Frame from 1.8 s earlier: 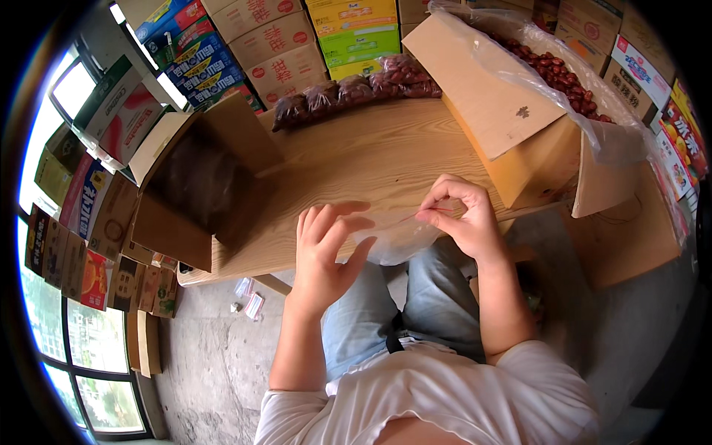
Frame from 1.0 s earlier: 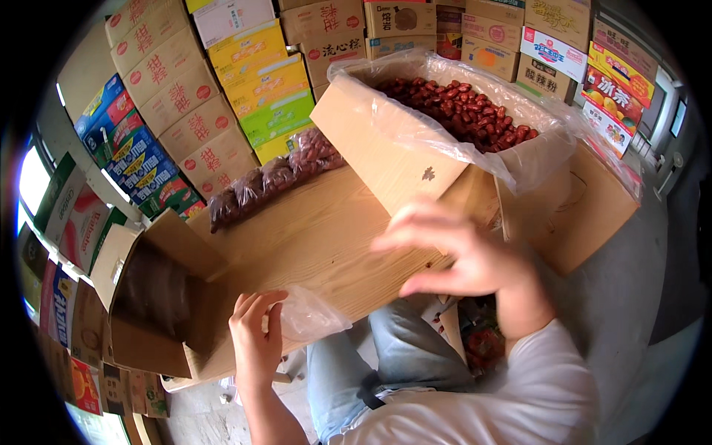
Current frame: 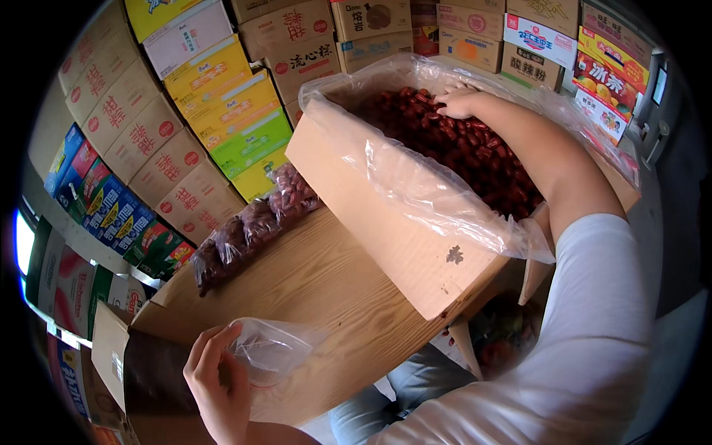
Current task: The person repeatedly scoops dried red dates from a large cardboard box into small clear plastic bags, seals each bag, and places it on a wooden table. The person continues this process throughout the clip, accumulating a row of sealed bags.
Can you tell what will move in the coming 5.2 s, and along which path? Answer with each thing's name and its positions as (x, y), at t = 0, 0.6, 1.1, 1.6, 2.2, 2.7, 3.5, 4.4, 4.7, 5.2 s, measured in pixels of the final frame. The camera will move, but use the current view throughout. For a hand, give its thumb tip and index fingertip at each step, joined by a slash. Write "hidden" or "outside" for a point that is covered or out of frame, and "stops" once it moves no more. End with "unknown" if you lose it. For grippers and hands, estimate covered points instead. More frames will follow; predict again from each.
small clear plastic zip bag: (274, 350) (287, 332) (298, 335) (300, 336) (295, 338) (283, 340) (284, 334) (307, 318) (309, 313) (315, 311)
large plastic-lined cardboard box of red dates: (428, 184) (433, 179) (440, 174) (442, 168) (437, 170) (434, 168) (437, 178) stops
left hand: (226, 362)/(235, 333) (238, 340)/(252, 311) (252, 337)/(263, 310) (252, 337)/(265, 311) (251, 340)/(262, 315) (239, 341)/(248, 317) (236, 335)/(243, 314) (258, 319)/(270, 299) (259, 314)/(272, 294) (268, 307)/(279, 289)
right hand: (439, 113)/(436, 101) (436, 121)/(441, 109) (446, 132)/(449, 121) (463, 149)/(464, 147) (380, 142)/(379, 127) (388, 146)/(389, 129) (442, 159)/(433, 150) (504, 191)/(466, 159) (508, 196)/(453, 166) (489, 188)/(450, 159)

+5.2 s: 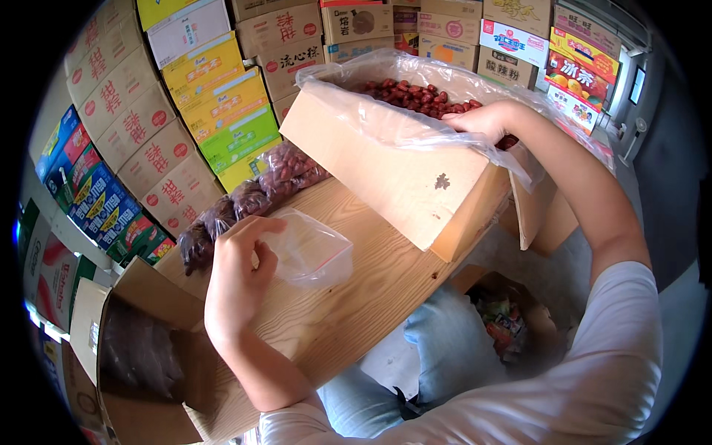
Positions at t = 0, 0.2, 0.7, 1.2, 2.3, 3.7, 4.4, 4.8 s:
small clear plastic zip bag: (310, 251) (305, 251) (307, 250) (305, 246) (318, 254) (324, 246) (309, 243) (313, 238)
handful of dried red dates: hidden hidden hidden hidden hidden (380, 89) (306, 187) (310, 227)
left hand: (263, 248)/(276, 227) (260, 249)/(273, 227) (261, 249)/(277, 226) (259, 246)/(272, 226) (267, 252)/(282, 229) (287, 232)/(296, 209) (302, 222)/(308, 196) (300, 216)/(298, 189)
right hand: (465, 153)/(428, 132) (460, 154)/(427, 131) (432, 126)/(435, 127) (433, 113)/(438, 129) (446, 121)/(446, 119) (353, 71)/(360, 73) (291, 178)/(294, 163) (293, 171)/(290, 179)

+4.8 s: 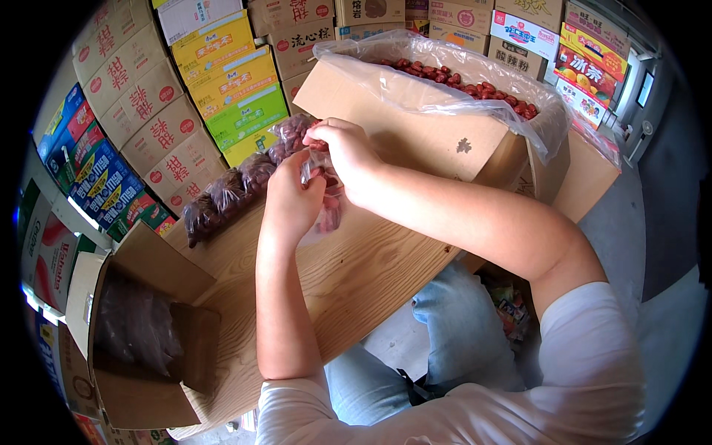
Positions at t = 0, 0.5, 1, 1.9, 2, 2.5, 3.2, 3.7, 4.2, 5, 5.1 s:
handful of dried red dates: (326, 189) (330, 218) (332, 227) (323, 230) (324, 229) (323, 228) (323, 229) (323, 230) (322, 230) (323, 232) (330, 228)
handful of dried red dates: hidden hidden hidden hidden hidden hidden hidden (473, 88) (478, 81) (356, 128) (341, 149)
left hand: (315, 179)/(313, 153) (314, 181)/(316, 158) (311, 194)/(314, 163) (310, 190)/(312, 165) (310, 191)/(312, 166) (305, 191)/(310, 166) (306, 193)/(311, 169) (305, 197)/(313, 170) (305, 197)/(313, 170) (314, 194)/(314, 165) (321, 190)/(322, 162)
right hand: (310, 132)/(307, 140) (311, 128)/(305, 152) (481, 83)/(485, 78) (489, 107)/(497, 115) (489, 108)/(491, 109) (486, 116)/(457, 95) (479, 110)/(455, 92) (468, 106)/(458, 85) (473, 97)/(470, 77) (326, 106)/(340, 111) (310, 137)/(319, 138)

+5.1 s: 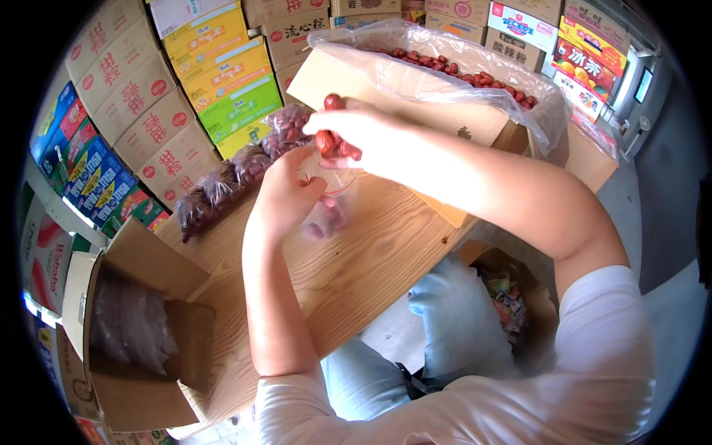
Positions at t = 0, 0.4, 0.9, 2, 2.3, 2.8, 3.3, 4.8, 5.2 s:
handful of dried red dates: (336, 138) (319, 154) hidden hidden hidden hidden hidden hidden hidden
left hand: (316, 181)/(317, 152) (322, 170)/(322, 154) (321, 173)/(321, 151) (312, 198)/(315, 168) stops
right hand: (305, 126)/(314, 127) (303, 130)/(311, 127) (307, 115)/(302, 126) (438, 88)/(439, 87) (439, 89)/(450, 98) (447, 93)/(447, 98) (473, 102)/(445, 91) (465, 103)/(444, 84) (455, 95)/(436, 83)

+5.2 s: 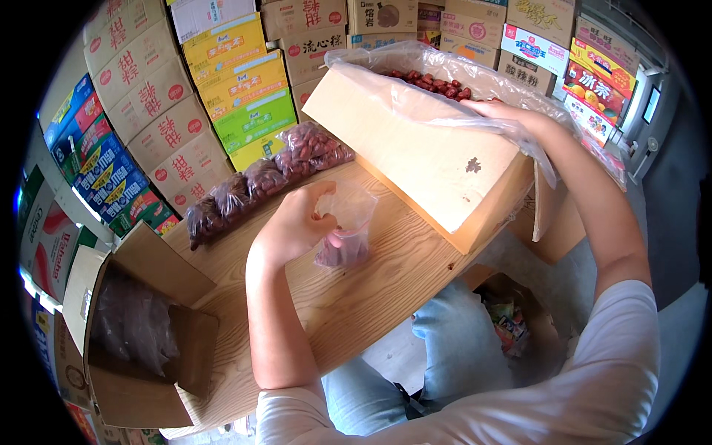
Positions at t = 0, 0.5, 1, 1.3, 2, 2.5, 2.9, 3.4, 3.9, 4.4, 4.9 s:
handful of dried red dates: hidden hidden hidden hidden hidden (492, 99) (443, 63) (336, 165) (330, 185) hidden hidden
left hand: (328, 221)/(333, 191) (328, 222)/(336, 192) (330, 221)/(335, 192) (330, 221)/(334, 191) (330, 219)/(336, 190) (328, 219)/(332, 189) (327, 210)/(328, 183) (332, 201)/(332, 187) (327, 201)/(324, 184) (328, 207)/(330, 173) (325, 214)/(328, 177)
right hand: (470, 122)/(452, 109) (459, 117)/(450, 123) (452, 105)/(446, 116) (455, 111)/(451, 119) (459, 114)/(456, 119) (477, 104)/(482, 99) (422, 45)/(424, 49) (316, 168)/(328, 154) (308, 170)/(312, 156) (383, 76)/(371, 80) (486, 120)/(497, 117)

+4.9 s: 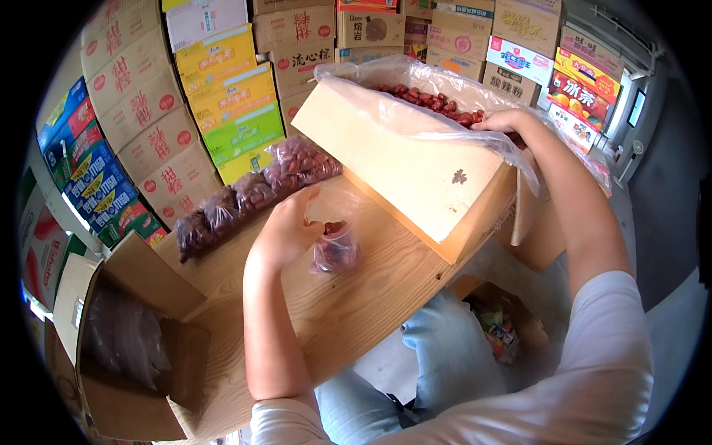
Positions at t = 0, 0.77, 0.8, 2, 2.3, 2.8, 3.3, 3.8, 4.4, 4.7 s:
handful of dried red dates: hidden hidden hidden hidden hidden hidden hidden hidden (491, 121) (488, 91)
right hand: (470, 130)/(481, 128) (468, 136)/(486, 148) (468, 137)/(486, 148) (487, 147)/(480, 145) (489, 147)/(475, 145) (509, 161)/(472, 142) (508, 156)/(472, 141) (485, 146)/(476, 145) (486, 139)/(479, 127) (472, 87)/(467, 81)

